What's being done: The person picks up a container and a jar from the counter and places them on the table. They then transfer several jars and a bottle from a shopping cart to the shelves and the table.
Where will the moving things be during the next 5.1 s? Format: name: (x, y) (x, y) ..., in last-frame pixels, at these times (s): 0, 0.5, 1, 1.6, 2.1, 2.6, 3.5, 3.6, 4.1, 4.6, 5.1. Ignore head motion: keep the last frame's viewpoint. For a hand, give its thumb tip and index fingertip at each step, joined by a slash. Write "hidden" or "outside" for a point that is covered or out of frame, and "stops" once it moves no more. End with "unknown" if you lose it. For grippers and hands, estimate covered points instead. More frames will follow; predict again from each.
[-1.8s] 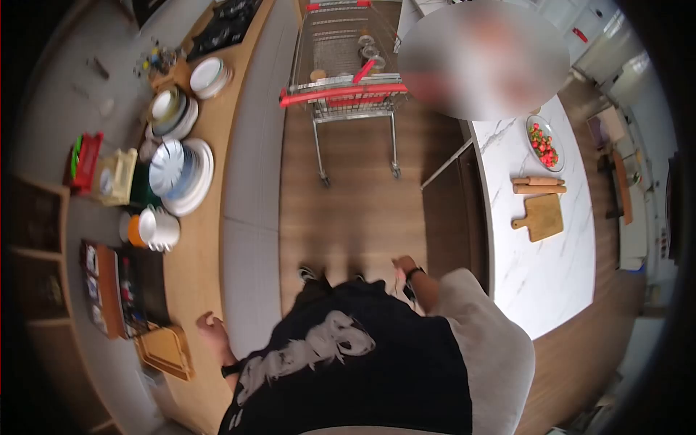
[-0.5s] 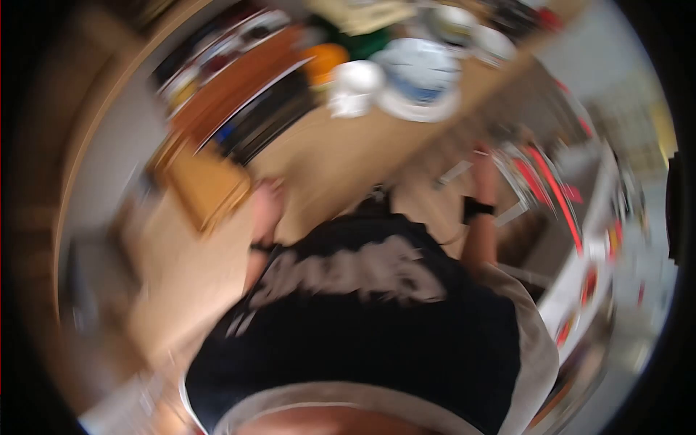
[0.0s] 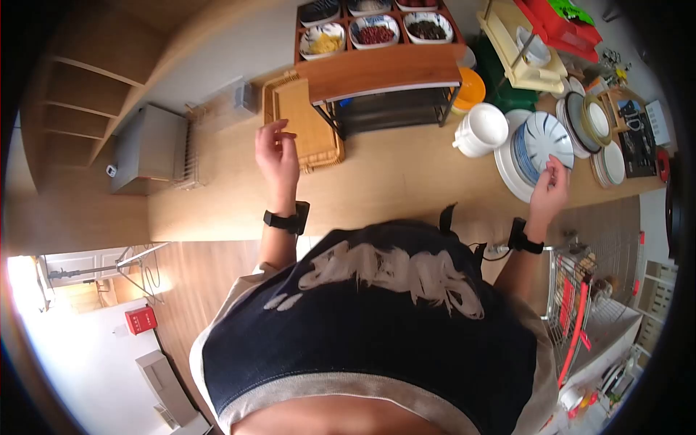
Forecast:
clear plastic box of dark pieces: (246, 98) (246, 98) (246, 98) (246, 98) (241, 95) (247, 96) (229, 83) (222, 86) (318, 126) (443, 169) (481, 180)
left hand: (288, 135)/(287, 121) (304, 43)/(285, 32) (270, 65)/(277, 62) (264, 136)/(257, 138) (243, 96)/(232, 97) (247, 100)/(231, 98) (232, 88)/(213, 93) (225, 90)/(204, 95) (297, 121)/(281, 90) (406, 132)/(406, 79) outside
right hand: (549, 169)/(551, 155) (519, 144)/(517, 129) (495, 136)/(492, 123) (501, 154)/(497, 140) (502, 174)/(501, 166) (505, 190)/(504, 180) (506, 205)/(506, 200) (506, 204)/(506, 199) (468, 156)/(471, 137) (469, 182)/(478, 140) (500, 189)/(509, 172)

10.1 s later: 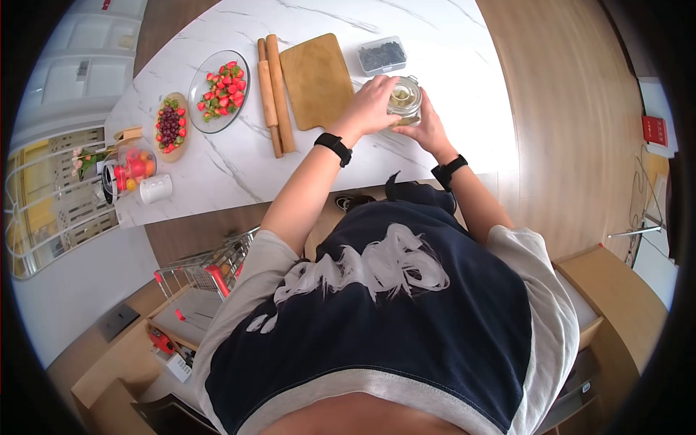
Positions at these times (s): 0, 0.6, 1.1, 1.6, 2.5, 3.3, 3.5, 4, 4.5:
glass jar of pale peanuts: (403, 101) (391, 84) (386, 86) (380, 81) stops
left hand: (398, 118)/(398, 77) (386, 106)/(382, 68) (275, 235)/(267, 226) (401, 345)/(401, 343) (436, 401)/(434, 401) unknown
right hand: (393, 130)/(422, 87) (396, 112)/(413, 75) (394, 107)/(402, 79) (394, 89)/(395, 83) outside unknown

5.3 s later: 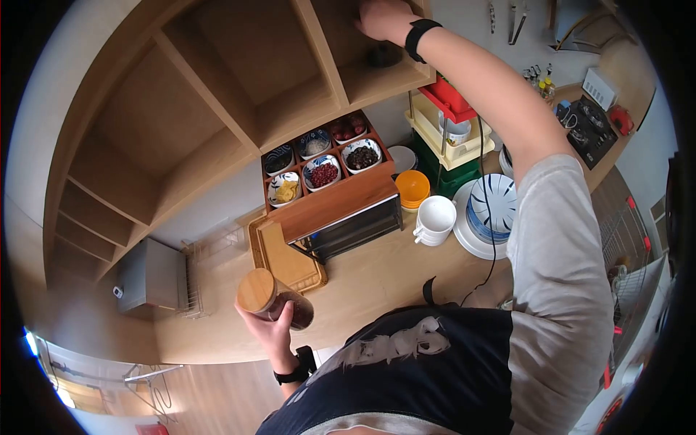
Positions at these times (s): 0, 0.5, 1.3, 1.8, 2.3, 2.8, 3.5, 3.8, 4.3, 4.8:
wood-lidded jar with red contents: (274, 300) (282, 296) (429, 278) (531, 383) outside outside hidden hidden hidden hidden
wood-lidded jar with dark contents: (382, 46) (382, 54) (566, 389) hidden outside outside stops
left hand: (289, 302)/(244, 287) (299, 300)/(255, 281) (434, 312)/(443, 261) (521, 418)/(557, 382) outside unknown
right hand: (361, 16)/(371, 6) (355, 40)/(364, 19) (564, 387)/(598, 380) unknown

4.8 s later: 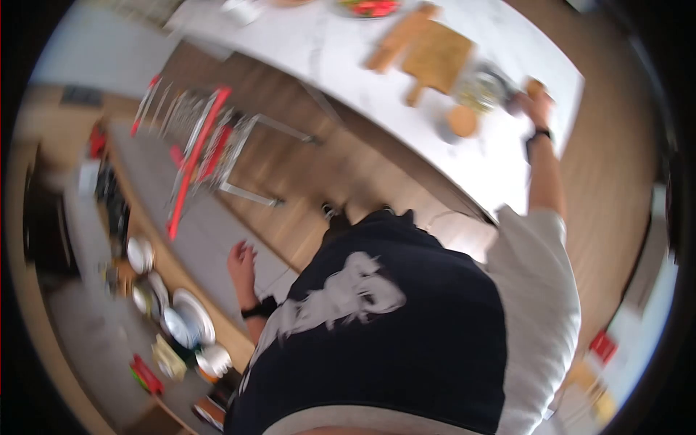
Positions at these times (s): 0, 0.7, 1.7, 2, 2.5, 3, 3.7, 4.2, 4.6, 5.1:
wood-lidded jar with red contents: (525, 97) (339, 133) hidden hidden hidden hidden hidden hidden hidden hidden
glass jar of yellow pasta: hidden (190, 127) (190, 127) (190, 127) (190, 127) (189, 139) (170, 146) (94, 162) (67, 206) (85, 335)
shopping cart with red handle: (190, 141) (188, 141) (199, 155) (203, 172) (189, 163) (185, 171) (180, 171) (163, 175) stops
left hand: (250, 247)/(245, 240) (158, 215)/(156, 212) (179, 225)/(184, 230) (176, 238)/(180, 243) (170, 240)/(174, 243) (169, 242)/(171, 245) (170, 243)/(172, 247) (132, 196)/(116, 205) (113, 175)/(85, 197) (108, 314)/(115, 351)
right hand: (519, 94)/(534, 86) outside (157, 56)/(162, 51) (163, 86)/(165, 85) (193, 125)/(193, 119) (204, 141)/(194, 127) (177, 138)/(169, 126) (106, 138)/(85, 138) (78, 185)/(65, 175) (91, 155)/(87, 152)

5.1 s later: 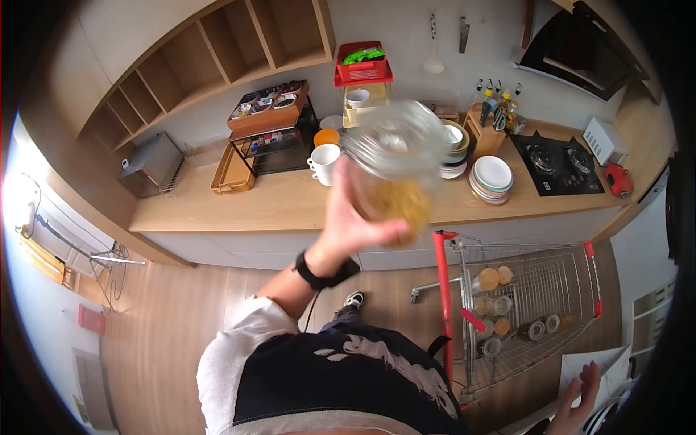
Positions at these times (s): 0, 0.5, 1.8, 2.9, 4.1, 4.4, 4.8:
glass jar of yellow pasta: (394, 169) (279, 32) (307, 34) (308, 33) (301, 34) stops
shopping cart with red handle: (520, 304) (520, 304) (515, 292) (512, 299) (508, 302) (507, 317) (466, 330)
left hand: (409, 230)/(364, 138) (294, 32)/(258, 21) (316, 27)/(292, 21) (305, 19)/(280, 17) (289, 14)/(291, 10) (256, 28)/(267, 21) (290, 163)/(305, 163)
right hand: (576, 378)/(592, 361) (502, 323)/(520, 316) (471, 298)/(486, 289) (443, 294)/(452, 297) (446, 299)/(453, 303) (433, 312)/(440, 316) (385, 324)/(392, 329)

